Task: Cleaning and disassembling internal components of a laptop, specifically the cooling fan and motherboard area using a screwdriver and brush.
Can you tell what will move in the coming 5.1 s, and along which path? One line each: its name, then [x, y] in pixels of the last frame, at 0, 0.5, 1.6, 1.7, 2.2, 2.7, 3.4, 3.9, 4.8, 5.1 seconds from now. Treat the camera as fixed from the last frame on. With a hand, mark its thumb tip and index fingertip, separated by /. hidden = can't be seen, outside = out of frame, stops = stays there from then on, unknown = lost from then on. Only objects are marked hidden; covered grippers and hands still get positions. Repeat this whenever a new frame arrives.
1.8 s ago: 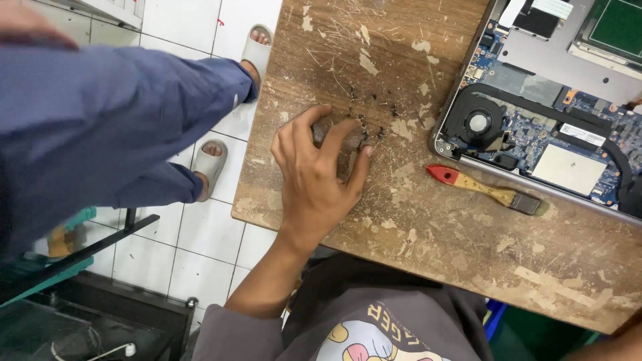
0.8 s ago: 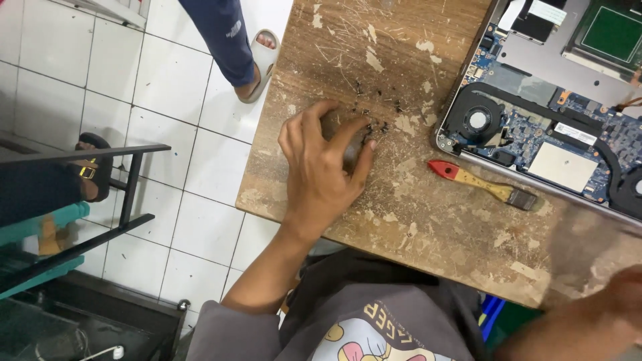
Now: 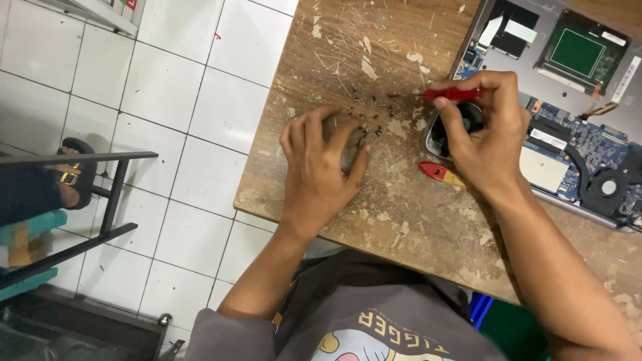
red-handled screwdriver: [441, 94] [493, 142] [587, 247] [587, 249] outside outside outside outside outside outside
left hand: [372, 149]/[357, 122] [402, 164]/[389, 140] [525, 220]/[519, 218] [531, 222]/[524, 220] [592, 253]/[612, 228] [571, 271]/outside [586, 271]/[633, 252] [614, 245]/outside outside outside
right hand: [444, 96]/[463, 87] [498, 138]/[530, 133] [584, 257]/[619, 253] [587, 259]/[605, 249] outside outside outside outside outside outside

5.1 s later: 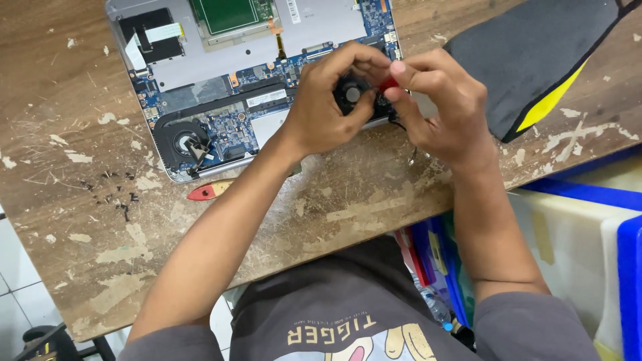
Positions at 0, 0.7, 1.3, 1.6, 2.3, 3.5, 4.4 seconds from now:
red-handled screwdriver: [389, 83] [395, 79] [403, 78] [392, 78] [392, 86] [386, 88] [476, 63]
left hand: [374, 89]/[392, 68] [378, 91]/[393, 71] [394, 94]/[395, 51] [403, 90]/[386, 69] [402, 90]/[403, 33] [331, 71]/[368, 32] [378, 92]/[376, 45]
right hand: [389, 87]/[395, 72] [384, 85]/[401, 73] [386, 76]/[409, 76] [395, 73]/[396, 71] [390, 80]/[397, 77] [375, 94]/[391, 81] [482, 57]/[525, 49]

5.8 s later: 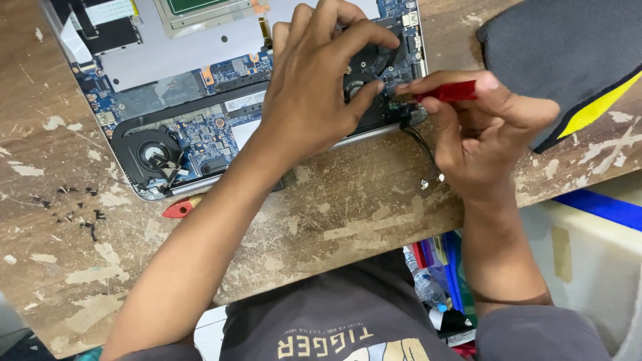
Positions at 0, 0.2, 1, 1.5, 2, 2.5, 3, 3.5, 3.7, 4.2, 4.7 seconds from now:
red-handled screwdriver: [439, 93] [431, 93] [412, 99] [405, 102] [409, 102] [524, 9] outside outside outside outside outside
left hand: [384, 82]/[389, 49] [384, 84]/[387, 49] [384, 89]/[391, 53] [384, 88]/[388, 54] [391, 89]/[385, 57] [354, 63]/[378, 53] [359, 81]/[378, 83] [369, 98]/[386, 95] [369, 103]/[382, 100] [371, 99]/[389, 96] [371, 101]/[388, 97]
right hand: [431, 96]/[484, 93] [428, 100]/[470, 93] [392, 103]/[425, 101] [393, 107]/[422, 106] [386, 101]/[420, 114] outside outside outside outside outside outside

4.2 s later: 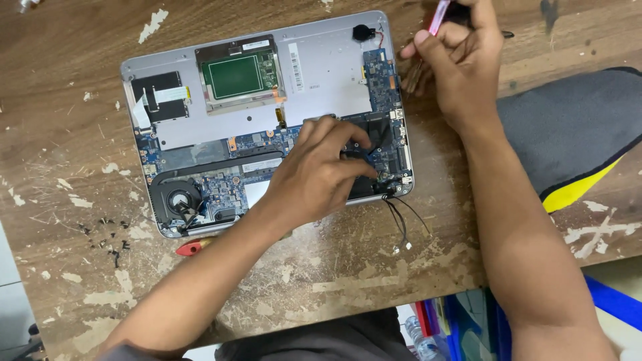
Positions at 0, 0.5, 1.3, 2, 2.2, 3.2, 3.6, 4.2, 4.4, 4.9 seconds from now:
red-handled screwdriver: [433, 28] [420, 35] [415, 37] [415, 36] [414, 36] [415, 35] [415, 35] [412, 38] stops
left hand: [362, 171]/[376, 171] [363, 172]/[375, 172] [358, 175]/[376, 173] [351, 168]/[372, 172] [351, 168]/[371, 172] [358, 164]/[373, 172] [356, 162]/[368, 168] [363, 170]/[374, 179] [361, 169]/[372, 179] [333, 151]/[354, 136]
right hand: [419, 29]/outside [407, 42]/[414, 4] [403, 45]/[408, 11] [403, 44]/[407, 11] [402, 45]/[407, 11] [406, 44]/[408, 8] [403, 44]/[408, 9] [400, 46]/[404, 14] [400, 45]/[403, 16] [400, 46]/[405, 20]

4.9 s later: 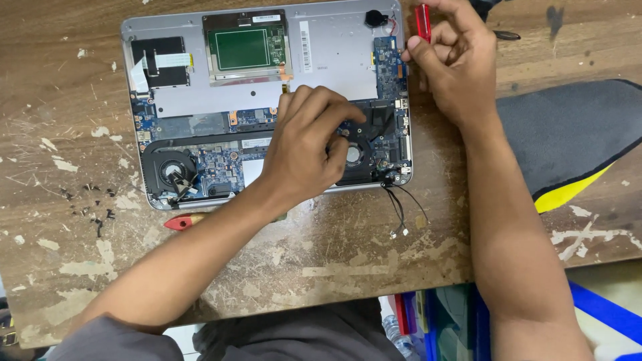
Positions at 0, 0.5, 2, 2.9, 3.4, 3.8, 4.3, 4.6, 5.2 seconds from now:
red-handled screwdriver: [423, 29] [423, 29] [418, 25] [420, 74] [394, 180] [316, 217] [323, 163] [338, 142] [328, 100]
small wooden brush with red handle tip: [198, 219] [198, 219] [198, 219] [211, 283] [148, 197] [156, 84] [155, 106] [151, 119] [146, 85]
opened laptop with exposed motherboard: [269, 104] [269, 104] [269, 104] [292, 126] [262, 148] [247, 115] [252, 109] [253, 110] [245, 82]
left hand: [336, 135]/[360, 121] [349, 137]/[363, 132] [371, 165]/[378, 173] [222, 264]/[212, 256] [172, 218]/[198, 173] [206, 109]/[184, 69] [191, 146]/[165, 120] [199, 154]/[168, 143] [192, 117]/[160, 104]
right hand: [411, 36]/[419, 9] [412, 35]/[419, 11] [412, 34]/outside [416, 84]/[413, 59] [395, 187]/[392, 163] [317, 229]/[313, 198] [324, 175]/[322, 147] [343, 156]/[334, 127] [329, 113]/[324, 86]

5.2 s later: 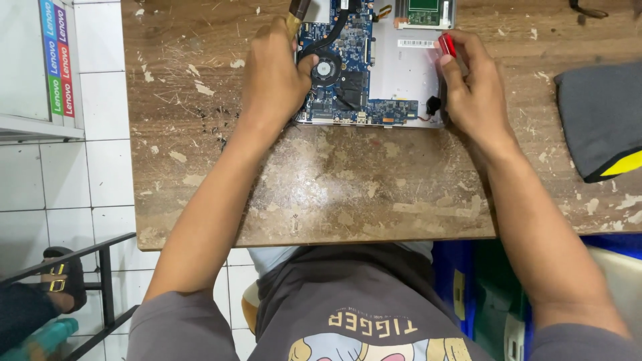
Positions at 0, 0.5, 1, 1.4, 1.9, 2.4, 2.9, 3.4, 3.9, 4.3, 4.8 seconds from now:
red-handled screwdriver: [446, 47] [446, 32] [444, 22] [443, 18] [461, 11] [449, 38] [440, 52] [453, 47] [433, 77] [450, 88] [307, 145]
small wooden brush with red handle tip: [292, 24] [293, 12] [296, 7] [300, 8] [294, 16] [307, 118] [379, 184] [384, 156] [396, 149] [376, 148] hidden
left hand: [314, 61]/[293, 46] [316, 49]/[292, 38] [315, 44]/[295, 26] [311, 43]/[302, 31] [312, 35]/[286, 23] [333, 65]/[306, 101] [379, 142]/[371, 155] [387, 156]/[376, 142] [382, 138]/[382, 140] [427, 218]/[426, 223] [421, 252]/[421, 260]
right hand: [446, 58]/[444, 36] [444, 42]/[442, 19] [444, 30]/[440, 12] [443, 25]/[439, 11] [459, 20]/[457, 6] [448, 40]/[444, 31] [430, 59]/[437, 40] [445, 51]/[454, 43] [421, 85]/[431, 67] [450, 88]/[449, 76] [319, 145]/[321, 130]

